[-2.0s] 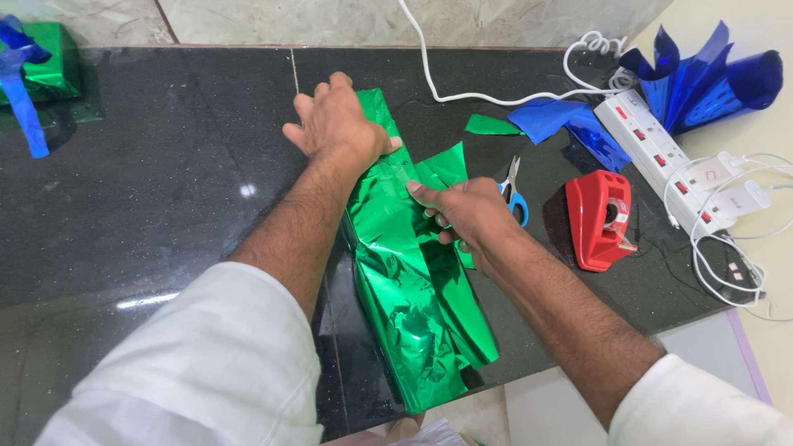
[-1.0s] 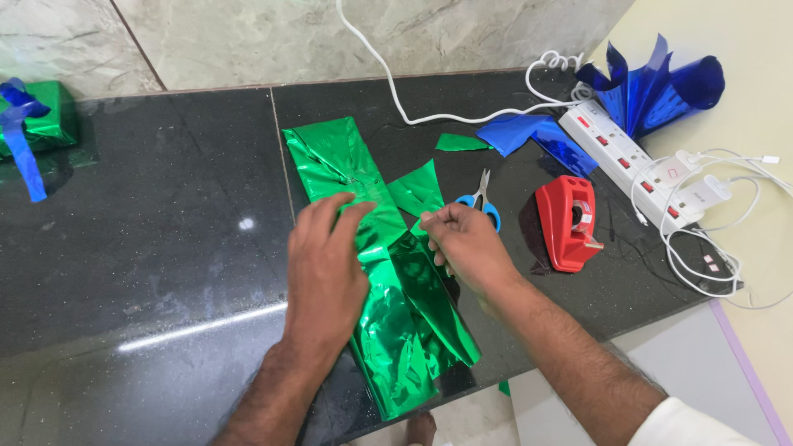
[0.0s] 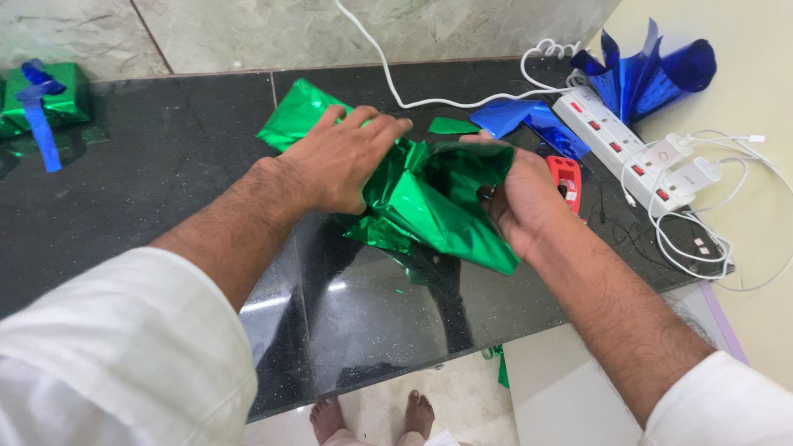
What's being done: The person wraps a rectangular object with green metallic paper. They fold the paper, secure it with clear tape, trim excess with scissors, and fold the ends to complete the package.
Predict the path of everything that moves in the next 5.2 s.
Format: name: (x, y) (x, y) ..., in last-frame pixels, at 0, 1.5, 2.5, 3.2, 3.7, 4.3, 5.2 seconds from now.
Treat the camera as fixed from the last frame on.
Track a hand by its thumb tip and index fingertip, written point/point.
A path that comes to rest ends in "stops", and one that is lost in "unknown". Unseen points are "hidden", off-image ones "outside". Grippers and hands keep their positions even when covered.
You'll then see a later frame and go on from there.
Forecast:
green foil-wrapped box: (390, 180) (309, 190) (303, 222) (275, 193) (281, 198) (280, 200) (285, 203)
blue-handled scissors: hidden (446, 185) (465, 205) (396, 155) (387, 148) stops
left hand: (354, 202)/(407, 120) (298, 164)/(322, 173) (275, 163)/(312, 183) (255, 127)/(289, 150) (267, 137)/(299, 165) (266, 134)/(298, 157) (276, 143)/(308, 164)
right hand: (484, 142)/(469, 148) (441, 175)/(449, 172) (463, 220)/(479, 207) (387, 155)/(402, 152) (374, 144)/(396, 146) (367, 159)/(398, 146) (368, 153)/(394, 159)

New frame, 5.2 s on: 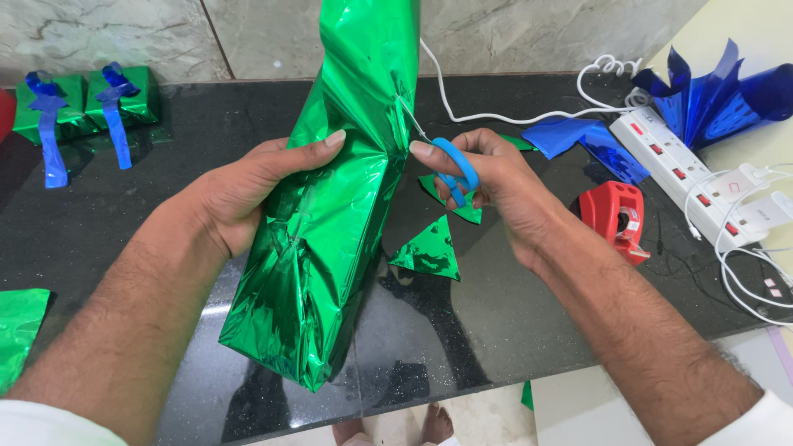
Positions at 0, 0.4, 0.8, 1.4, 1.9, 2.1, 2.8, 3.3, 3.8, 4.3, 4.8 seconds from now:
green foil-wrapped box: (335, 198) (330, 197) (332, 198) (344, 204) (344, 201) (337, 203) (344, 203) (344, 209) (349, 215) (340, 194) (329, 188)
blue-handled scissors: (442, 155) (441, 160) (433, 160) (446, 144) (445, 137) (448, 135) (461, 127) (471, 103) (539, 61) (471, 130) (476, 153)
left hand: (333, 139)/(359, 161) (323, 135)/(349, 156) (330, 134)/(355, 157) (345, 147)/(369, 168) (346, 150)/(368, 172) (346, 152)/(366, 175) (355, 160)/(375, 168) (362, 167)/(382, 171) (350, 186)/(372, 179) (343, 165)/(358, 161) (330, 152)/(348, 153)
right hand: (423, 153)/(445, 161) (425, 157)/(443, 164) (417, 165)/(449, 155) (429, 137)/(448, 149) (422, 133)/(455, 143) (434, 122)/(448, 135) (451, 108)/(455, 138) (463, 81)/(461, 120) (537, 29)/(532, 65) (468, 107)/(466, 136) (461, 134)/(474, 164)

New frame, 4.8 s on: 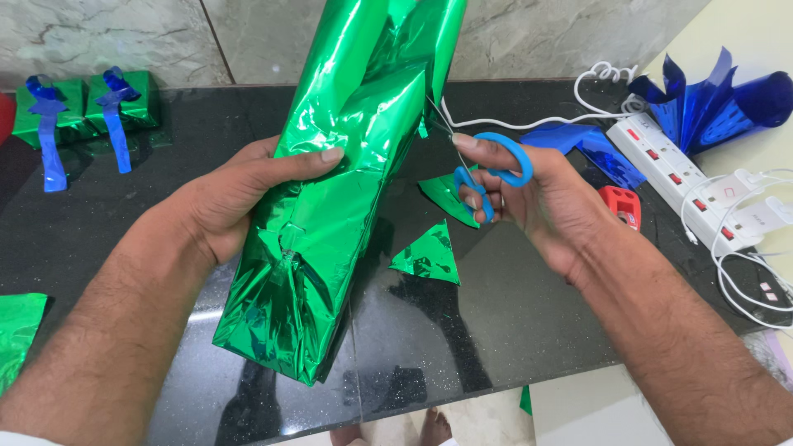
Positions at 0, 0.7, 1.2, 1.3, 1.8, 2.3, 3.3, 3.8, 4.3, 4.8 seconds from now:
green foil-wrapped box: (332, 192) (337, 195) (345, 199) (347, 198) (347, 197) (350, 202) (356, 212) (357, 218) (324, 177) (334, 195)
blue-handled scissors: (477, 159) (479, 147) (474, 134) (476, 133) (469, 129) (471, 108) (484, 74) (520, 52) (478, 143) (451, 150)
left hand: (334, 157)/(351, 157) (339, 159)/(358, 162) (350, 166)/(368, 167) (352, 166)/(369, 167) (352, 169)/(369, 166) (359, 170)/(378, 166) (371, 188)/(389, 174) (370, 204)/(388, 187) (307, 124)/(335, 128) (320, 146)/(353, 143)
right hand: (463, 140)/(475, 169) (471, 129)/(476, 159) (469, 114)/(473, 151) (470, 114)/(471, 149) (461, 118)/(475, 139) (466, 91)/(471, 123) (479, 46)/(464, 88) (522, 9)/(510, 55) (460, 125)/(472, 153) (455, 108)/(439, 151)

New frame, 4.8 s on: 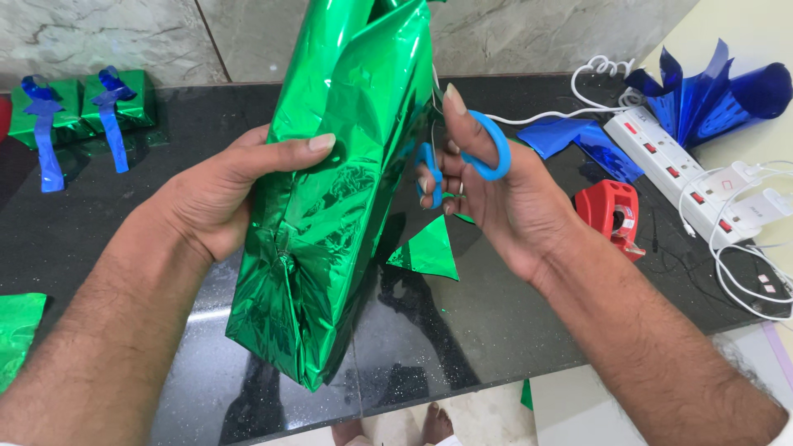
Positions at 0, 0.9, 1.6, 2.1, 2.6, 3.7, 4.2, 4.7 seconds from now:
green foil-wrapped box: (335, 192) (345, 191) (345, 199) (348, 209) (342, 189) (389, 171) (367, 171) (360, 179)
blue-handled scissors: (452, 146) (457, 128) (468, 103) (482, 81) (525, 121) (450, 152) (463, 154) (457, 146)
left hand: (321, 143)/(353, 140) (335, 141)/(363, 140) (340, 147)/(371, 144) (345, 168)/(380, 161) (338, 161)/(361, 154) (400, 129)/(321, 92) (371, 106)/(380, 137) (361, 124)/(370, 151)
right hand: (456, 104)/(440, 148) (457, 89)/(442, 128) (467, 63)/(433, 107) (479, 39)/(450, 82) (489, 127)/(522, 141) (446, 137)/(419, 141) (449, 148)/(456, 158) (447, 136)/(447, 154)

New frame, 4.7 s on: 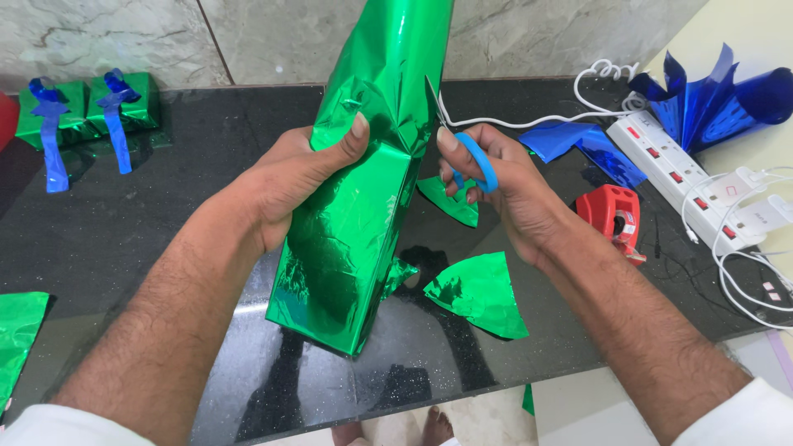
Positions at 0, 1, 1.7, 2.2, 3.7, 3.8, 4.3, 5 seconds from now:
green foil-wrapped box: (362, 180) (367, 164) (367, 164) (374, 145) (400, 148) (399, 146) (402, 144) (406, 143)
blue-handled scissors: (458, 146) (445, 127) (458, 126) (480, 100) (474, 138) (476, 138) (477, 128) (476, 119)
left hand: (362, 126)/(372, 152) (389, 102)/(378, 90) (385, 59)/(387, 53) (437, 47)/(417, 16) outside outside/(419, 3) outside outside/(402, 24)
right hand: (448, 137)/(448, 155) (410, 140)/(446, 118) (419, 144)/(456, 124) (433, 107)/(472, 94) (436, 169)/(492, 140) (440, 170)/(494, 144) (430, 162)/(495, 130) (422, 141)/(506, 116)

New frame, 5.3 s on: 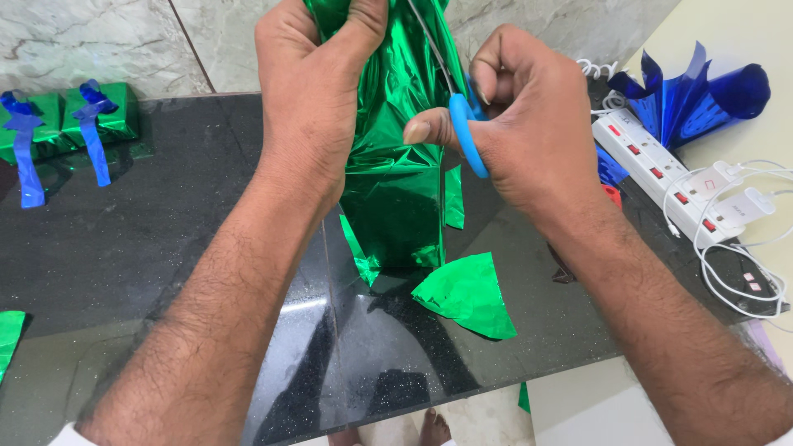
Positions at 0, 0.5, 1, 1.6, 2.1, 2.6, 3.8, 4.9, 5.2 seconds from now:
green foil-wrapped box: (394, 146) (399, 151) (398, 154) (405, 151) (409, 133) (428, 124) (430, 134) (427, 128) (429, 135)
blue-handled scissors: hidden hidden hidden hidden (495, 143) (509, 183) stops
small green foil offcut: hidden hidden hidden hidden (523, 136) (495, 177) hidden hidden hidden
left hand: outside/(392, 27) outside/(407, 39) (413, 8)/(419, 44) (436, 12)/(437, 56) outside/(410, 1) outside (411, 164)/(364, 109) (424, 129)/(400, 131) (423, 117)/(393, 129)
right hand: (406, 129)/(497, 102) (406, 117)/(519, 76) (409, 106)/(509, 57) (458, 24)/(500, 35) (482, 170)/(534, 130) (515, 192)/(515, 182) (496, 125)/(476, 129) (464, 120)/(447, 132) (461, 117)/(445, 129)

